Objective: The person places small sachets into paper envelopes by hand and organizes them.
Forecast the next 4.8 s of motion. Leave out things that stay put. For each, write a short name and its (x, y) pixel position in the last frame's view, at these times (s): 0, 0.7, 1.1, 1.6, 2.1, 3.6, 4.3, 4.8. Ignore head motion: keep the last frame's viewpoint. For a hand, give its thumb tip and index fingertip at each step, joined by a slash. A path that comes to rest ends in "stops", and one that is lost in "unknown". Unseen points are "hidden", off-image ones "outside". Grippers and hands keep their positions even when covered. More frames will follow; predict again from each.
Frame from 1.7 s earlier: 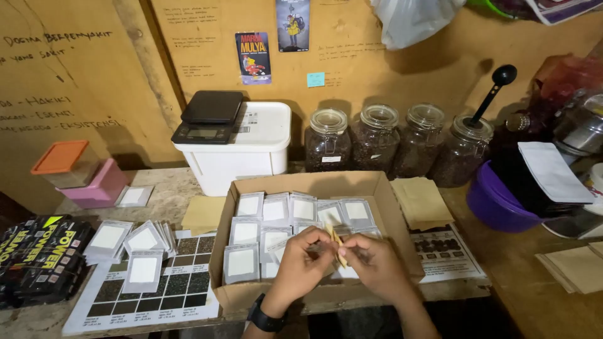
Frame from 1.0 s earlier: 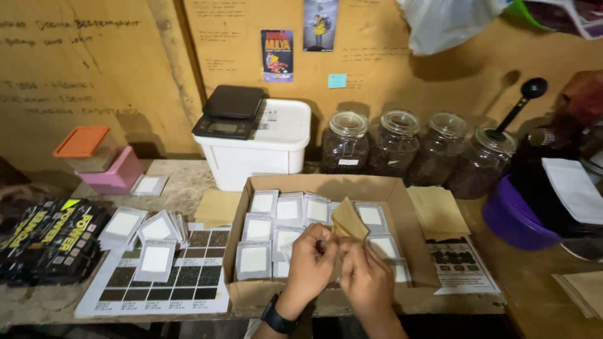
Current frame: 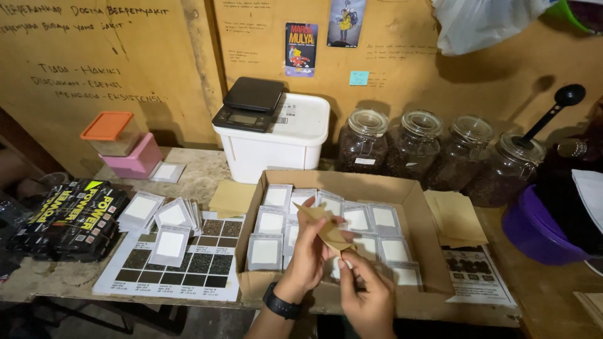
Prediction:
brown paper envelope: (326, 229) (316, 227) (322, 232) (321, 236) (330, 240) (311, 220) stops
white sachet with grey border: (394, 250) (394, 250) (394, 250) (394, 250) (394, 250) (394, 250) (384, 249) (381, 247)
left hand: (323, 218)/(318, 200) (319, 224)/(306, 202) (322, 227)/(310, 196) (328, 236)/(318, 193) (337, 245)/(329, 199) (294, 206)/(294, 209) (297, 206)/(305, 212) (294, 206)/(293, 202)
right hand: (342, 265)/(343, 254) (325, 280)/(346, 241) (331, 280)/(345, 254) (321, 282)/(325, 257) (327, 283)/(326, 269) (373, 267)/(377, 240) (368, 279)/(374, 274) (381, 234)/(382, 229)

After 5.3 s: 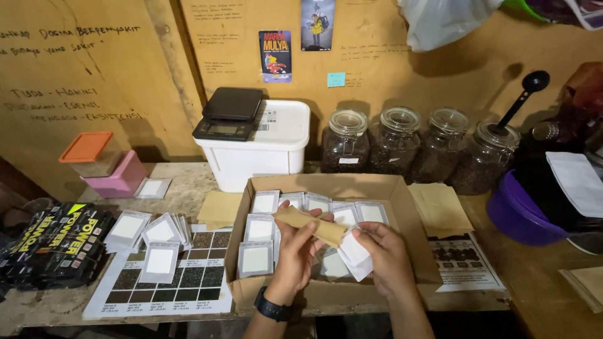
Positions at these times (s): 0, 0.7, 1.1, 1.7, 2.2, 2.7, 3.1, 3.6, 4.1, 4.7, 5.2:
brown paper envelope: (312, 227) (315, 230) (316, 229) (321, 231) (323, 231) (334, 214) (311, 223) (309, 222) (309, 229) (344, 231) (355, 220)
white sachet with grey border: (356, 252) (363, 262) (366, 260) (369, 259) (371, 254) (380, 239) (353, 239) hidden hidden hidden hidden
left hand: (312, 222)/(292, 201) (325, 239)/(294, 199) (327, 240)/(293, 198) (332, 244)/(302, 196) (330, 245)/(303, 195) (327, 221)/(284, 196) (313, 213)/(284, 195) (311, 214)/(292, 195) (322, 220)/(297, 191) (323, 214)/(334, 216) (339, 230)/(337, 216)
right hand: (354, 232)/(356, 228) (351, 240)/(351, 236) (350, 240)/(350, 234) (354, 247)/(361, 231) (357, 239)/(359, 224) (360, 238)/(365, 223) (341, 245)/(344, 232) (333, 251)/(328, 238) (318, 265)/(321, 227) (349, 246)/(345, 230) (364, 235)/(387, 217)

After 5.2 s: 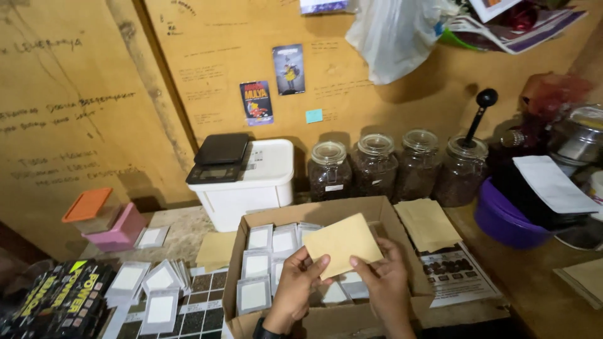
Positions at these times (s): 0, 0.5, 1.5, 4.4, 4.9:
brown paper envelope: (342, 246) (354, 262) (341, 259) outside outside
left hand: (328, 258)/(326, 244) (349, 280)/(348, 268) (326, 255)/(335, 255) unknown
right hand: (352, 259)/(373, 240) (359, 252)/(358, 271) (346, 262)/(352, 286) outside (576, 333)/outside

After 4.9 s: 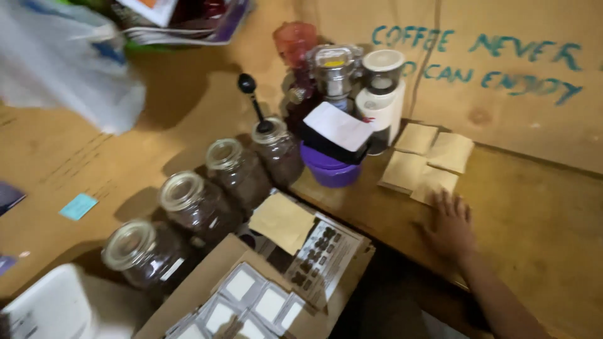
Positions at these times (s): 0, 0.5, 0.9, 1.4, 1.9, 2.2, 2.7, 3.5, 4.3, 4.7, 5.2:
brown paper envelope: (434, 186) (392, 231) stops
brown paper envelope: (282, 222) (282, 222) (275, 222) (236, 305) outside outside outside outside outside outside outside
right hand: (413, 221)/(436, 191) (300, 236)/(297, 223) (288, 235)/(289, 238) (261, 281)/(253, 285) outside/(222, 326) outside/(225, 332) outside outside outside outside outside

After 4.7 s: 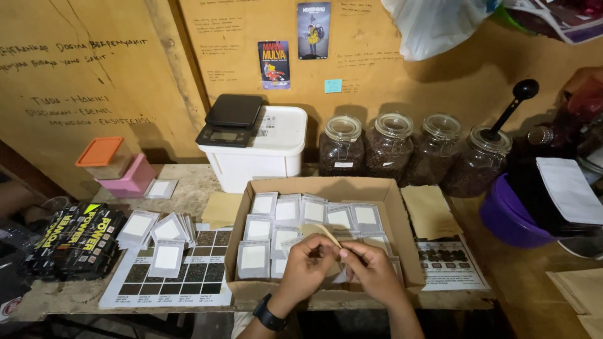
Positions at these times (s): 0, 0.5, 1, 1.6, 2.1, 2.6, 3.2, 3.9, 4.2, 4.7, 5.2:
brown paper envelope: (321, 240) (321, 240) (323, 238) (306, 233) (310, 226) (305, 232) (308, 235) (315, 234) (311, 233) (287, 224) (284, 225)
left hand: (338, 250)/(338, 253) (338, 247)/(338, 253) (331, 248)/(326, 260) (327, 241)/(329, 250) (299, 217)/(317, 211) (311, 220)/(290, 189) (305, 224)/(290, 190) (304, 230)/(293, 197) (296, 225)/(287, 198) (258, 214)/(270, 210) (255, 215)/(266, 211)
right hand: (341, 253)/(333, 245) (339, 256)/(330, 249) (342, 248)/(343, 244) (333, 250)/(335, 239) (337, 249)/(337, 250) (327, 265)/(320, 260) (318, 271)/(314, 259) (314, 269)/(319, 259) (317, 273)/(318, 262) (335, 264)/(326, 246) (338, 269)/(336, 258)

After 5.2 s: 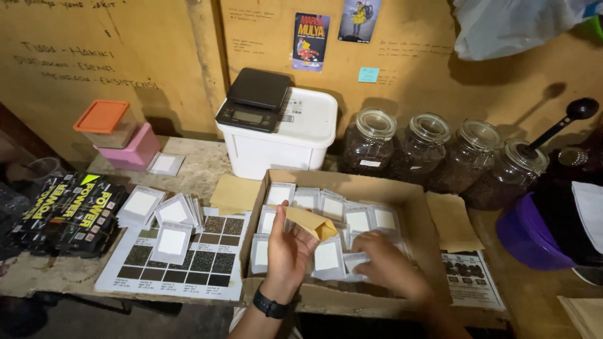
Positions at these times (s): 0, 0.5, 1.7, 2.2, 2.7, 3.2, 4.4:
brown paper envelope: (310, 223) (308, 220) (305, 217) (308, 220) (311, 227) (299, 233) (365, 245)
white sachet with grey border: (360, 263) (368, 236) (342, 232) (343, 236) (338, 241) (322, 256) hidden
left hand: (280, 209)/(289, 204) (279, 207)/(291, 204) (286, 211)/(282, 195) (283, 211)/(286, 198) (282, 209)/(297, 206) (276, 212)/(281, 198) (346, 247)/(336, 228)
right hand: (356, 272)/(355, 260) (368, 237)/(369, 231) (349, 238)/(340, 228) (347, 245)/(346, 239) (338, 250)/(340, 243) (322, 266)/(322, 254) (372, 253)/(377, 246)

